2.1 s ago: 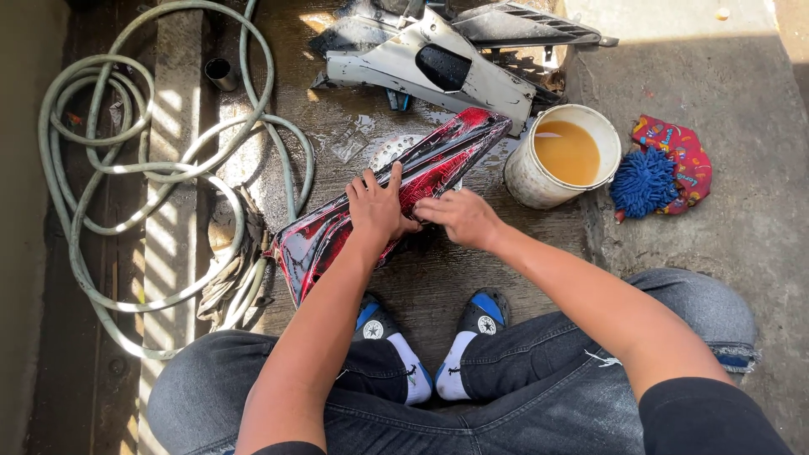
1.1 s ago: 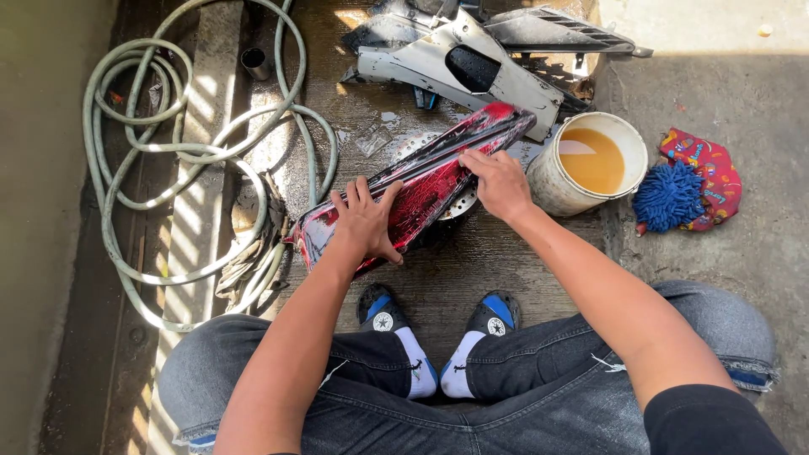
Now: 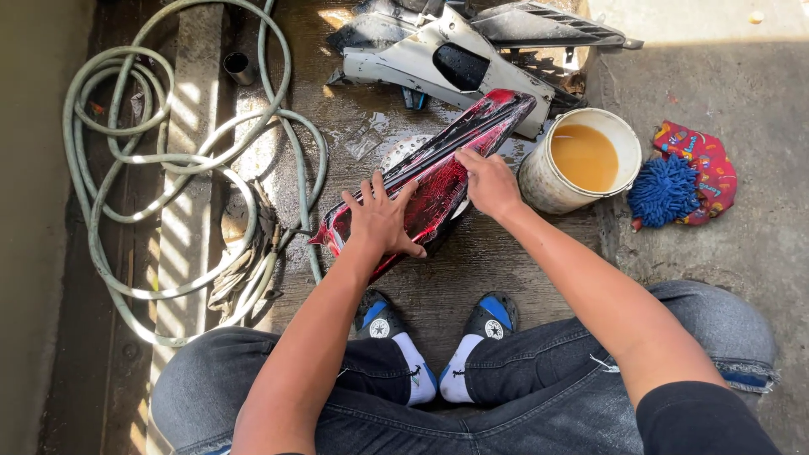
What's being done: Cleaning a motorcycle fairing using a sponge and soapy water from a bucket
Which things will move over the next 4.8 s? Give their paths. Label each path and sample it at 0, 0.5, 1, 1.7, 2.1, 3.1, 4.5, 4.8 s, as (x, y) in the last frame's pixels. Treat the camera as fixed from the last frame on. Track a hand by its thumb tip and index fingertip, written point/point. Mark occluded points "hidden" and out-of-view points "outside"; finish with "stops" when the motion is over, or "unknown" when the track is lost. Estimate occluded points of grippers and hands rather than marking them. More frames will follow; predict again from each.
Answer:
red and black motorcycle fairing: (427, 178) (432, 169) (433, 165) (434, 164) (437, 162) stops
right hand: (475, 176)/(454, 156) (470, 171)/(445, 161) (455, 175)/(432, 170) (470, 178)/(446, 178) (471, 195)/(445, 191) (486, 180)/(463, 173) (482, 174)/(453, 167) (462, 179)/(435, 176)

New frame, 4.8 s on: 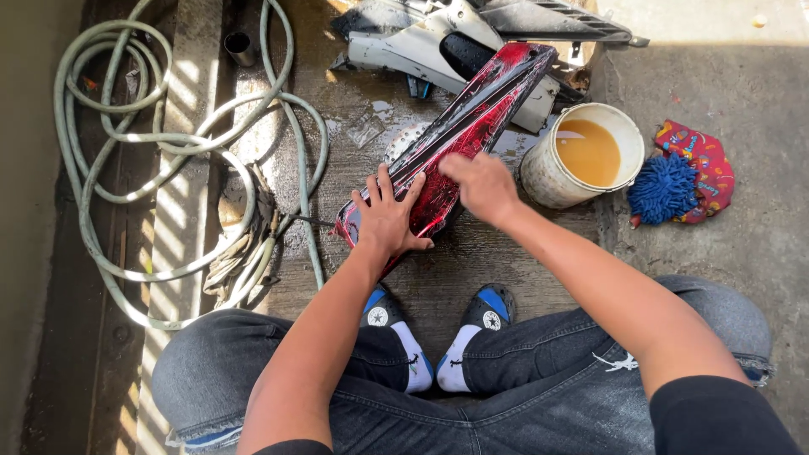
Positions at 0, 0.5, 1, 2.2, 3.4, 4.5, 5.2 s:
right hand: (465, 173)/(439, 169) (457, 173)/(429, 164) (471, 186)/(437, 186) (487, 185)/(462, 182) (481, 182)/(458, 176) (466, 200)/(452, 189) (452, 201)/(432, 193)

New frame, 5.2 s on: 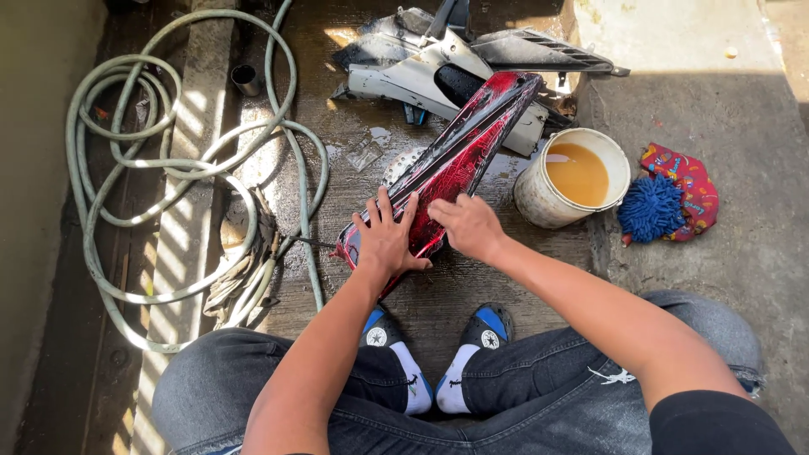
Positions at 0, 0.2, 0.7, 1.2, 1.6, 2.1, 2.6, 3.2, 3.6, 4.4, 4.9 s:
right hand: (448, 220)/(429, 211) (454, 194)/(439, 182) (441, 209)/(415, 196) (465, 189)/(439, 186) (475, 198)/(453, 188) (471, 220)/(449, 215) (490, 190)/(461, 187) (476, 208)/(448, 203) (482, 189)/(455, 188) (473, 192)/(449, 187) (453, 207)/(424, 204)

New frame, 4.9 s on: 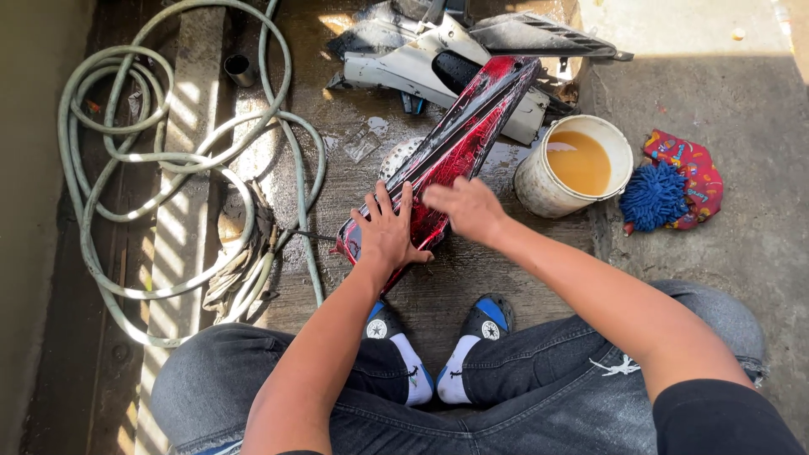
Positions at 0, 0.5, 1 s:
right hand: (453, 199)/(423, 197) (467, 178)/(440, 163) (490, 169)/(458, 162)

